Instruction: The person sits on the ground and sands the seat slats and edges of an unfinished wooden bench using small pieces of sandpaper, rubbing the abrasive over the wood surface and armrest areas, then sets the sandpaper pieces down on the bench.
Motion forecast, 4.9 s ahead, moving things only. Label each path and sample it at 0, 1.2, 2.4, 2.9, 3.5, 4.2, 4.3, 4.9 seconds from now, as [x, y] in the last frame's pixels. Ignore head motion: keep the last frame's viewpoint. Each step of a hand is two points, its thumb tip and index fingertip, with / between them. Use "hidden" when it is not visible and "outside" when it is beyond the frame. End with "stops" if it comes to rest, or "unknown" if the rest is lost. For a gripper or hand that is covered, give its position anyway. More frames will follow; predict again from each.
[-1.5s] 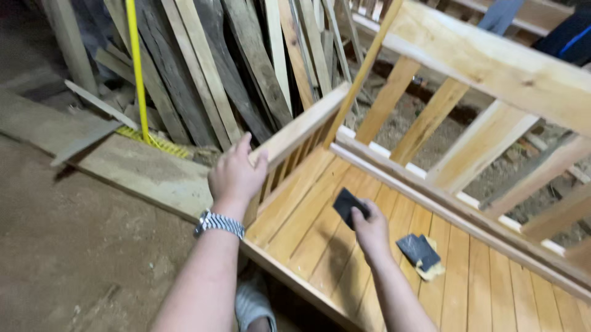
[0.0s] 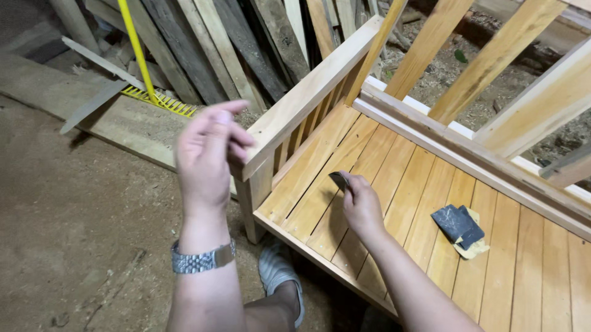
folded dark gray sandpaper piece: [341, 182] [282, 194] [276, 212] [283, 224] [304, 200] [302, 217] [300, 222] [320, 193]
left hand: [224, 117]/[242, 110] [240, 136]/[241, 131] [242, 130]/[245, 127] [216, 143]/[230, 143] [264, 204]/[269, 194] [286, 212]/[287, 210] [286, 211]/[286, 206] [290, 206]/[291, 206]
right hand: [347, 189]/[340, 173] [270, 210]/[283, 184] [256, 238]/[268, 203] [267, 248]/[272, 211] [282, 216]/[292, 189] [275, 240]/[289, 207] [283, 250]/[291, 218] [298, 208]/[312, 186]

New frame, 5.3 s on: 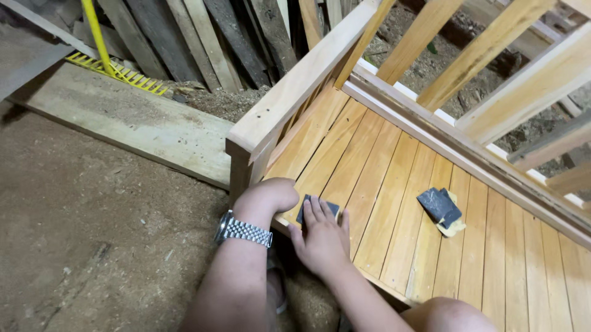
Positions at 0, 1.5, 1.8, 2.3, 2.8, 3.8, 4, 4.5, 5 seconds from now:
folded dark gray sandpaper piece: [318, 211] [325, 185] [320, 151] [310, 149] [307, 152] [322, 133] [326, 150] [331, 138] [338, 153]
left hand: [286, 195]/[290, 193] [354, 201]/[324, 175] [348, 168]/[318, 142] [340, 163]/[308, 138] [335, 167]/[306, 140] [351, 153]/[322, 123] [351, 169]/[324, 140] [351, 156]/[331, 132] [353, 175]/[338, 148]
right hand: [294, 229]/[311, 201] [393, 189]/[389, 168] [398, 194]/[390, 172] [390, 183]/[391, 165] [356, 195]/[365, 174] [353, 190]/[369, 168] stops

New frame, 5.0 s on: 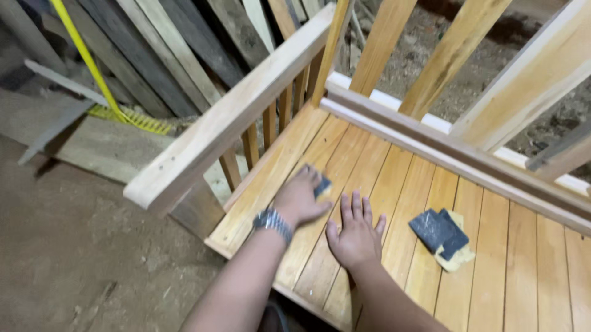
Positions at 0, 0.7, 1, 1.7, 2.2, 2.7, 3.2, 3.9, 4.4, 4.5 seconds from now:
folded dark gray sandpaper piece: [312, 182] [314, 186] [317, 201] [304, 194] [299, 208] [291, 201] [292, 192] [278, 200] [277, 209] [280, 200]
left hand: [329, 206]/[314, 176] [328, 203]/[317, 176] [323, 218]/[317, 189] [320, 205]/[307, 182] [315, 222]/[302, 196] [310, 214]/[295, 191] [317, 205]/[300, 182] [318, 221]/[287, 191] [320, 237]/[286, 201] [323, 227]/[291, 190]

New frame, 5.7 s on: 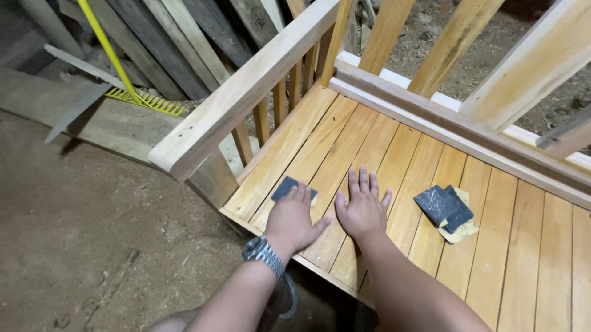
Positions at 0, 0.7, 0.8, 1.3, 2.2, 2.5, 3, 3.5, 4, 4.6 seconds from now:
folded dark gray sandpaper piece: [294, 193] [292, 199] [291, 199] [280, 184] [277, 182] [280, 173] [271, 189] [269, 193] [270, 194] [280, 195]
left hand: [330, 219]/[305, 185] [285, 220]/[271, 187] [282, 222]/[270, 187] [269, 218]/[258, 205] [269, 227]/[273, 222] [269, 226]/[265, 223] [267, 226]/[255, 199] [265, 246]/[271, 221] [267, 230]/[268, 212] [255, 216]/[260, 216]
right hand: [338, 194]/[353, 170] [322, 168]/[331, 163] [295, 179]/[310, 173] [288, 188]/[290, 182] [285, 195]/[284, 172] [293, 186]/[290, 166] [293, 205]/[277, 179] [289, 204]/[279, 178] [280, 209]/[281, 183] [293, 210]/[286, 189]

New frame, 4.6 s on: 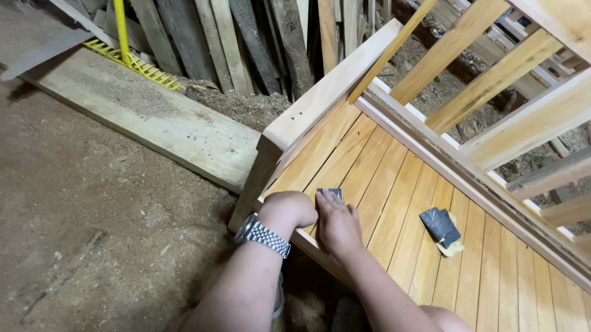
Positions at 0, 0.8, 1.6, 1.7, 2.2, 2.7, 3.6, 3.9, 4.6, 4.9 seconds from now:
folded dark gray sandpaper piece: [329, 198] [335, 190] [337, 185] [336, 187] [323, 201] [316, 210] [311, 212] [308, 207] [320, 220] [313, 211]
left hand: [306, 214]/[301, 214] [309, 224]/[304, 223] [295, 189]/[292, 182] [293, 190]/[288, 183] [291, 193]/[290, 181] [285, 209]/[287, 202] [282, 207]/[282, 202] [287, 206]/[283, 203] [282, 205]/[283, 203] [287, 207]/[281, 204]
right hand: [327, 214]/[321, 193] [329, 206]/[322, 184] [328, 198]/[323, 179] [326, 200]/[320, 180] [316, 215]/[309, 197] [314, 230]/[303, 209] [324, 237]/[300, 221] [318, 233]/[295, 217] [330, 247]/[308, 226] [320, 238]/[299, 219]

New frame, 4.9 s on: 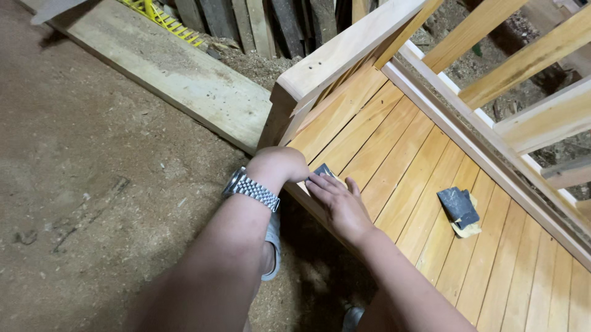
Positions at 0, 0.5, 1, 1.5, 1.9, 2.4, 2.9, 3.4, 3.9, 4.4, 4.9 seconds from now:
folded dark gray sandpaper piece: [323, 176] [321, 170] [332, 164] [328, 172] [337, 160] [351, 155] [360, 153] [360, 145] [365, 182] [378, 181] [395, 187]
left hand: [298, 170]/[293, 168] [299, 171]/[295, 168] [293, 168]/[296, 165] [293, 172]/[294, 172] [295, 171]/[295, 167] [309, 196]/[319, 168] [319, 203]/[327, 176] [321, 200]/[327, 179] [348, 178]/[345, 172] [364, 176]/[361, 168] [401, 197]/[393, 182]
right hand: [329, 205]/[309, 184] [320, 200]/[305, 175] [330, 187]/[319, 161] [321, 194]/[315, 167] [333, 182]/[325, 154] [341, 174]/[340, 146] [352, 172]/[349, 144] [354, 162]/[349, 138] [376, 182]/[374, 169] [392, 181]/[394, 171] [437, 210]/[452, 208]

